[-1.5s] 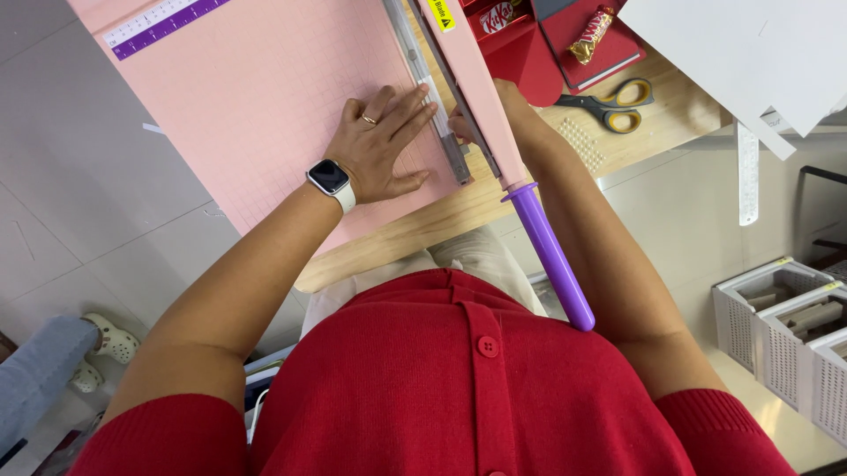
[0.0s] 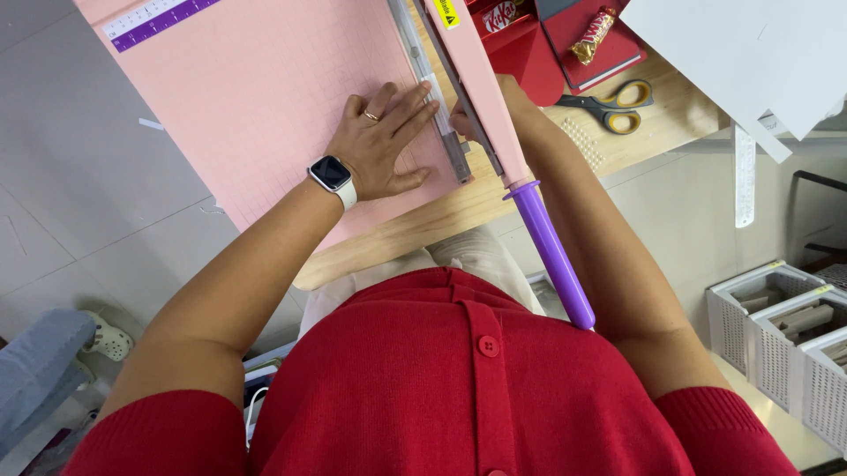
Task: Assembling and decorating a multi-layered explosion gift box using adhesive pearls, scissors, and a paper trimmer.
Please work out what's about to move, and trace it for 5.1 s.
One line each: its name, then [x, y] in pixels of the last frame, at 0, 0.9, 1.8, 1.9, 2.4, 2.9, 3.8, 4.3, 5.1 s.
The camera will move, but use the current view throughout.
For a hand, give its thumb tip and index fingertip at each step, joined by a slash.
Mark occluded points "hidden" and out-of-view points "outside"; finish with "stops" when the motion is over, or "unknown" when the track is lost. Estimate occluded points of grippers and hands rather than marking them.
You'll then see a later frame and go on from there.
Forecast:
pink trimmer blade arm with purple handle: [504, 149] [504, 149] [504, 149] [504, 149] [488, 161] [485, 160] [511, 139] stops
small white paper strip: [441, 108] [438, 106] [439, 108] [441, 108] [445, 111] [443, 111] [436, 101] [456, 130] [423, 143]
left hand: [430, 170]/[435, 102] [428, 172]/[431, 103] [440, 129]/[432, 107] [443, 129]/[431, 109] [440, 137]/[427, 119] [446, 136]/[430, 114] [424, 166]/[435, 135] [422, 148]/[417, 114] [412, 163]/[400, 155]
right hand: [460, 117]/[458, 115] [451, 95]/[439, 84] [521, 130]/[506, 110] [541, 180]/[523, 155] [499, 213]/[494, 196] [497, 214]/[491, 194] [451, 118]/[451, 118] [466, 152]/[472, 162] [447, 158]/[444, 156]

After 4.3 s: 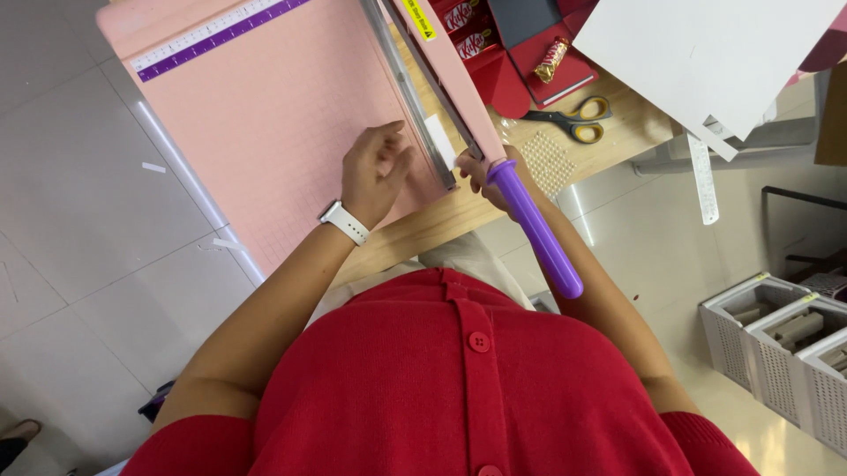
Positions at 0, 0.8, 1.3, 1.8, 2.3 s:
small white paper strip: [441, 140] [411, 147] [416, 172] [409, 165] [405, 152]
left hand: [411, 154]/[405, 124] [402, 164]/[391, 157] [411, 188]/[401, 156] [407, 178]/[394, 133] [389, 171]/[371, 127]
right hand: [450, 158]/[456, 167] [434, 163]/[431, 163] [414, 166]/[422, 169] [467, 147]/[458, 158] [473, 160]/[464, 171]

